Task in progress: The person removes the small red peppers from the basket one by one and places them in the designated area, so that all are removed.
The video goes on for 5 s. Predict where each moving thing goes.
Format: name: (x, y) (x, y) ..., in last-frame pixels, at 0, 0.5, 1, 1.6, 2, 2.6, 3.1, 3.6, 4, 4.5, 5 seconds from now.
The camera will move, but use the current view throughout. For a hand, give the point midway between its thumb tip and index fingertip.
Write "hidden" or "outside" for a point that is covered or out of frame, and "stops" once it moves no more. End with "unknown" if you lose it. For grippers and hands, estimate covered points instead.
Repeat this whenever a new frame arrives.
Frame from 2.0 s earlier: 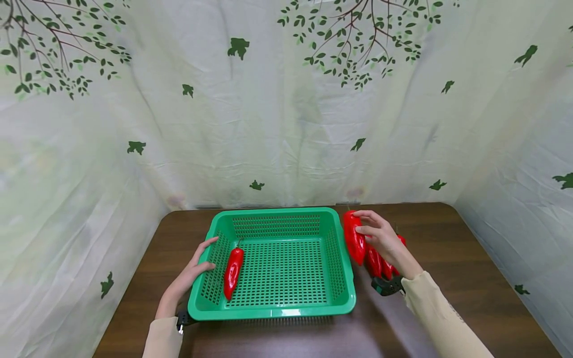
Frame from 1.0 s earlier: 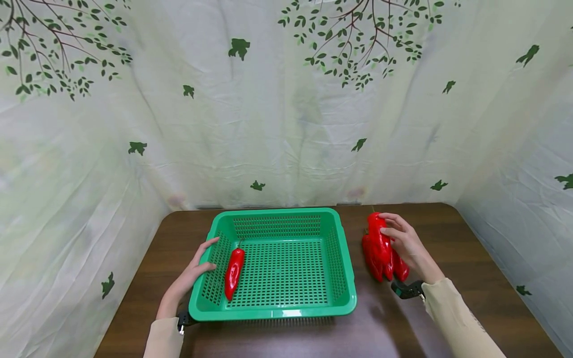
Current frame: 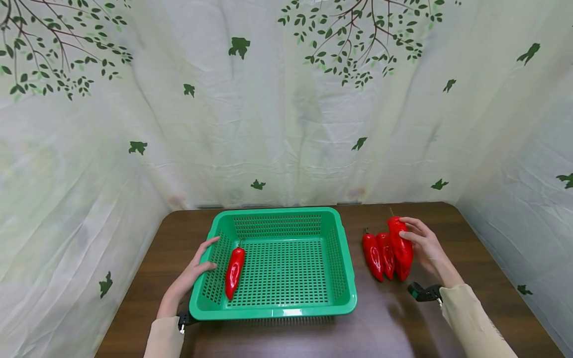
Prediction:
small red pepper: (399, 243) (410, 244) (416, 247) (423, 253) (421, 257) (418, 257) stops
right hand: (391, 224) (401, 226) (409, 229) (414, 235) (411, 238) (407, 240) (405, 240) (413, 237) (413, 234) (399, 229) (385, 225)

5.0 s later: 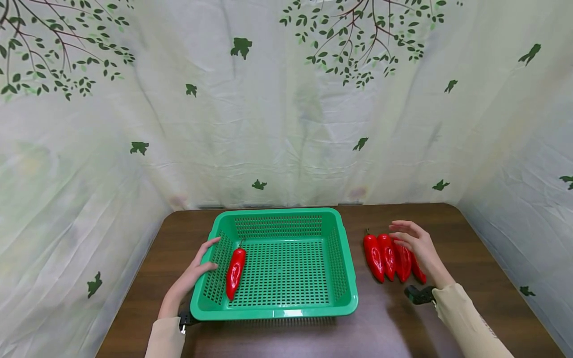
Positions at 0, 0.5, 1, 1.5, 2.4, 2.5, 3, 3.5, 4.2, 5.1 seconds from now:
right hand: (386, 226) (369, 225) (352, 223) (333, 225) (301, 229) (298, 230) (287, 234) (275, 239) (258, 242) (246, 243)

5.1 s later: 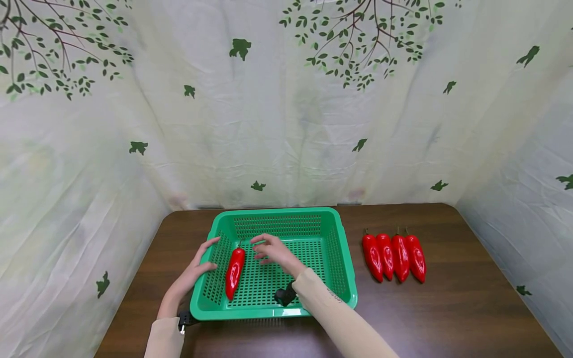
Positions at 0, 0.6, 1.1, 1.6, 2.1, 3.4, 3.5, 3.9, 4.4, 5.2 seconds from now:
small red pepper: (235, 273) (235, 273) (235, 273) (232, 275) (234, 278) (241, 272) (242, 271) (247, 268) (253, 265) (264, 261)
right hand: (244, 245) (235, 256) (227, 261) (224, 266) (228, 265) (233, 256) (233, 255) (236, 253) (241, 250) (252, 245)

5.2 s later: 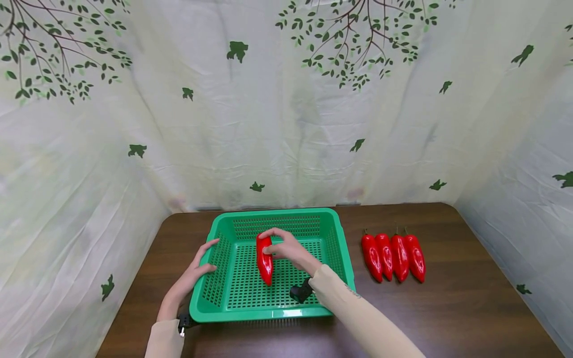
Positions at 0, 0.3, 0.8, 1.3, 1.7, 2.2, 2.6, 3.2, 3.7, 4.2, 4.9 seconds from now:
small red pepper: (265, 260) (271, 255) (279, 251) (289, 247) (296, 245) (305, 245) (312, 243) (323, 240) (334, 240) (342, 240) (356, 243)
right hand: (253, 245) (259, 240) (268, 235) (277, 231) (285, 229) (294, 228) (302, 227) (314, 224) (325, 222) (333, 223) (348, 226)

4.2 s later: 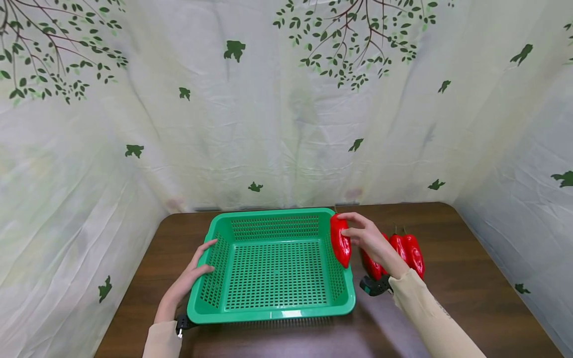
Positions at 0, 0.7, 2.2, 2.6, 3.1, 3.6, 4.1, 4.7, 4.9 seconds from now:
small red pepper: (340, 241) (354, 243) (384, 245) (394, 248) (410, 251) (417, 250) (426, 251) (433, 254) (433, 257)
right hand: (332, 223) (346, 226) (373, 228) (383, 231) (400, 233) (409, 233) (418, 232) (422, 235) (422, 237)

